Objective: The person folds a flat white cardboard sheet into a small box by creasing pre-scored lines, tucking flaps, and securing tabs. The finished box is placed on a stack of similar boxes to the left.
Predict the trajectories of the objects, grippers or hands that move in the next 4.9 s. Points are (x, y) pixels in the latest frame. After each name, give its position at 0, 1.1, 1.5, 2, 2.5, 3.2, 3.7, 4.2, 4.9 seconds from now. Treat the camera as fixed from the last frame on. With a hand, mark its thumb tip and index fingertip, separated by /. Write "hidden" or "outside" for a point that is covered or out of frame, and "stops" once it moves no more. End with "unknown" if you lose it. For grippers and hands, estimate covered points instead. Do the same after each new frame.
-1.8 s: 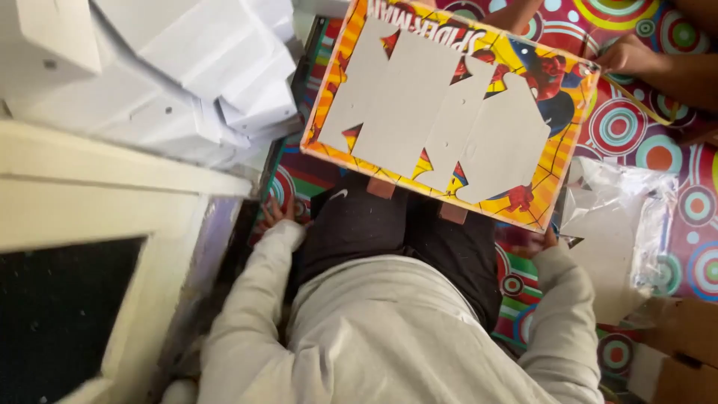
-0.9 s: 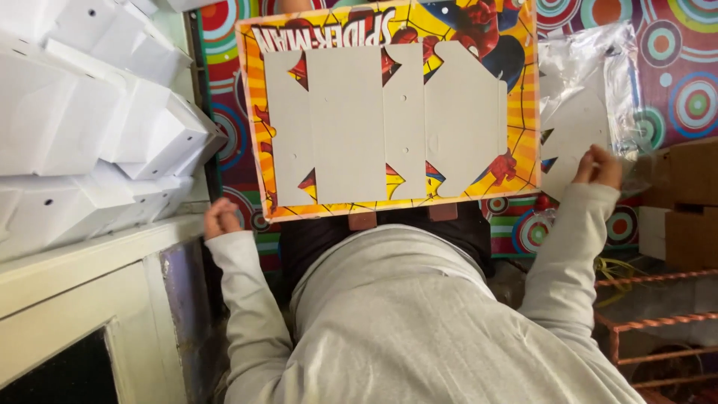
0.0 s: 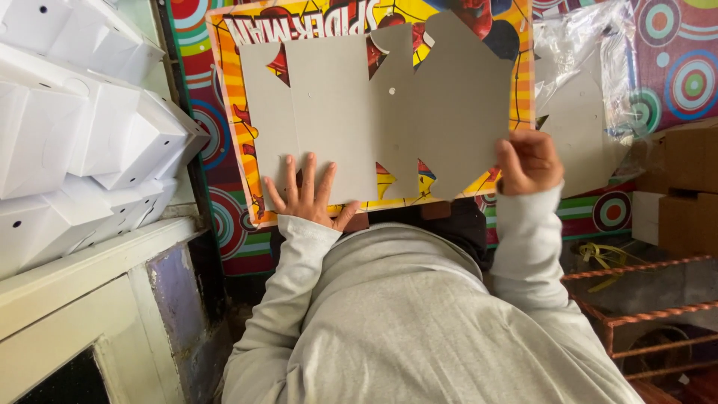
white die-cut cardboard box sheet: (376, 110) (374, 143) (388, 152) (376, 107) (370, 83) (373, 89) (373, 85) (377, 81) (381, 95)
left hand: (363, 204)/(335, 163) (293, 154)/(290, 135) (225, 56)/(166, 17) (329, 258)/(338, 195) (341, 146)/(283, 91) (375, 194)/(376, 147) (372, 207)/(364, 157) (378, 211)/(374, 164) (337, 170)/(313, 132)
right hand: (506, 142)/(516, 134) (434, 186)/(446, 150) (467, 215)/(465, 222) (417, 199)/(407, 200) (428, 114)/(441, 93) (379, 180)/(382, 157) (395, 189)/(391, 160) (399, 166)/(404, 153) (407, 139)/(429, 104)

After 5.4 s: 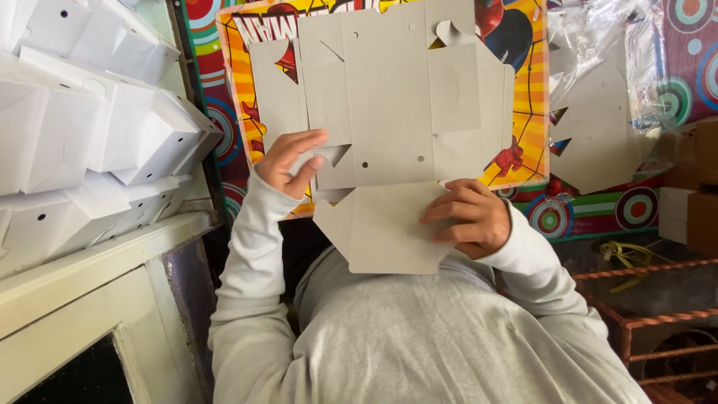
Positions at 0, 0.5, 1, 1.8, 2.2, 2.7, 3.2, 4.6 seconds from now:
white die-cut cardboard box sheet: (390, 140) (421, 93) (371, 186) (361, 126) (367, 129) (353, 123) (355, 119) (354, 137)
left hand: (315, 155)/(320, 133) (295, 117)/(290, 91) (256, 139)/(268, 120) (263, 175)/(313, 161) (314, 169)/(315, 173) (316, 178)/(305, 158) (364, 210)/(352, 177) (398, 213)/(325, 173)
right hand: (443, 246)/(433, 241) (542, 130)/(576, 117) (453, 255)/(442, 256) (393, 70)/(397, 53) (417, 100)/(420, 76) (376, 200)/(370, 160) (391, 196)/(386, 160) (356, 258)/(357, 258)

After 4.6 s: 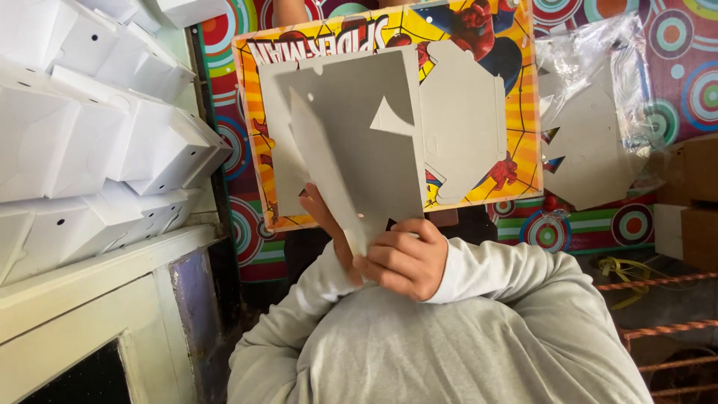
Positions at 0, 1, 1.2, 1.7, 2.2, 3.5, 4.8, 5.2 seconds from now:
white die-cut cardboard box sheet: (359, 151) (391, 125) (390, 111) (318, 96) (339, 122) (391, 92) stops
left hand: (400, 223)/(332, 184) (364, 228)/(302, 166) (368, 192)/(305, 162) (231, 148)/(264, 114) (214, 57)/(223, 27) (350, 154)/(357, 120) (391, 187)/(380, 159) (332, 167)/(312, 135)
right hand: (360, 263)/(361, 265) (463, 88)/(466, 71) (456, 104)/(470, 70) (470, 124)/(480, 91) (418, 207)/(414, 192) (422, 149)/(438, 107) (410, 166)/(393, 161) (382, 162)/(368, 115)

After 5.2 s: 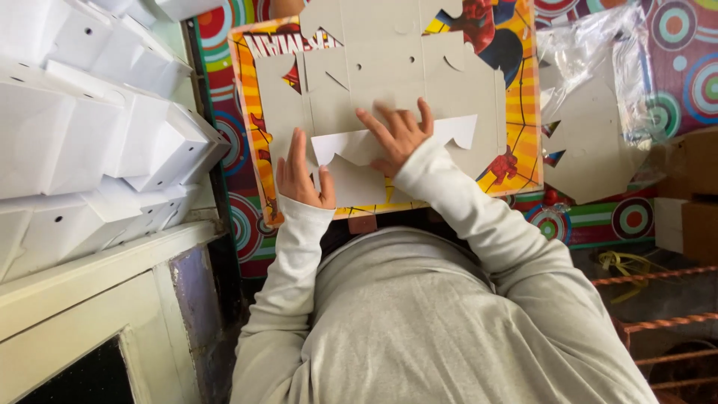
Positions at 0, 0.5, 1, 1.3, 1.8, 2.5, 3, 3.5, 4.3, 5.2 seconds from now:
white die-cut cardboard box sheet: (387, 90) (386, 129) (360, 139) (364, 134) (363, 133) (364, 133) (364, 128) (363, 126) (359, 121) (368, 119)
left hand: (327, 166)/(306, 134) (314, 132)/(278, 104) (343, 204)/(338, 198) (349, 202)/(341, 193) (348, 203)/(341, 194) (421, 198)/(419, 155) (387, 214)/(384, 181) (360, 191)/(376, 181) (336, 180)/(355, 173) (337, 192)/(347, 179)
right hand: (378, 160)/(364, 113) (442, 213)/(438, 208) (445, 171)/(439, 166) (453, 204)/(448, 183) (452, 157)/(458, 136) (459, 160)/(481, 109) (465, 158)/(477, 135) (438, 169)/(416, 167) (410, 157)/(409, 166) (377, 181)/(381, 181)

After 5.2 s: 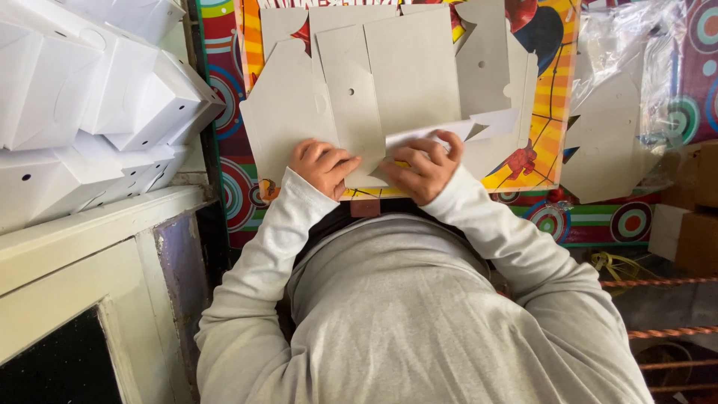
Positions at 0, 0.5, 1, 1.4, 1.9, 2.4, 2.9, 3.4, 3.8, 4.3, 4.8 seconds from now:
white die-cut cardboard box sheet: (387, 95) (385, 94) (386, 97) (407, 100) (406, 94) (406, 94) (409, 88) (399, 104) (380, 161) (395, 147) (360, 143)
left hand: (344, 173)/(356, 159) (356, 147)/(339, 112) (294, 205)/(309, 166) (303, 186)/(328, 170) (308, 183)/(325, 178) (323, 170)/(295, 143) (310, 168)/(283, 143) (230, 140)/(226, 119) (330, 201)/(328, 180) (402, 207)/(413, 212) (400, 217)/(408, 216)
right hand: (391, 165)/(395, 166) (367, 152)/(370, 153) (364, 150)/(379, 141) (403, 155)/(414, 155) (352, 180)/(356, 174) (344, 165)/(363, 146) (344, 175)/(347, 125) (372, 190)/(370, 190) (480, 201)/(481, 214) (466, 129)/(485, 68) (437, 88)/(416, 70)

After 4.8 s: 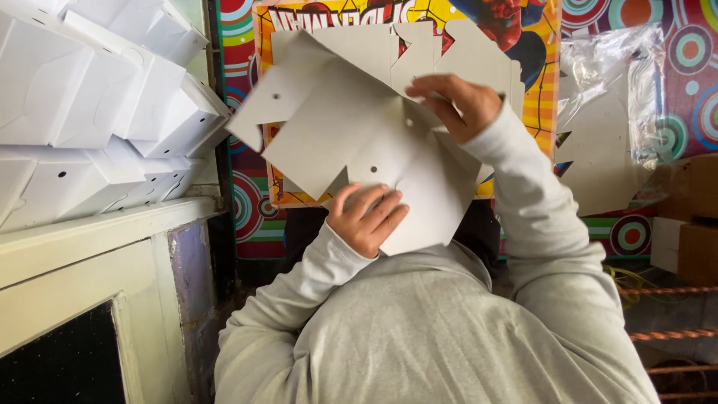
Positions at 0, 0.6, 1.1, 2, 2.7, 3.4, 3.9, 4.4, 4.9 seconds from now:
white die-cut cardboard box sheet: (365, 146) (364, 124) (368, 121) (366, 119) (383, 132) stops
left hand: (401, 213)/(408, 213) (387, 182)/(394, 166) (401, 172)/(393, 170) (406, 178)/(396, 144) (365, 200)/(385, 166) (376, 178)/(383, 171) (332, 206)/(358, 182) (333, 189)/(339, 179) (330, 183)/(339, 170)
right hand: (433, 98)/(414, 82) (422, 204)/(430, 178) (425, 189)/(427, 180) (423, 183)/(449, 163) (477, 145)/(498, 147) (409, 191)/(402, 160) (404, 147)/(438, 107) (402, 163)/(398, 158) (394, 170)/(386, 160)

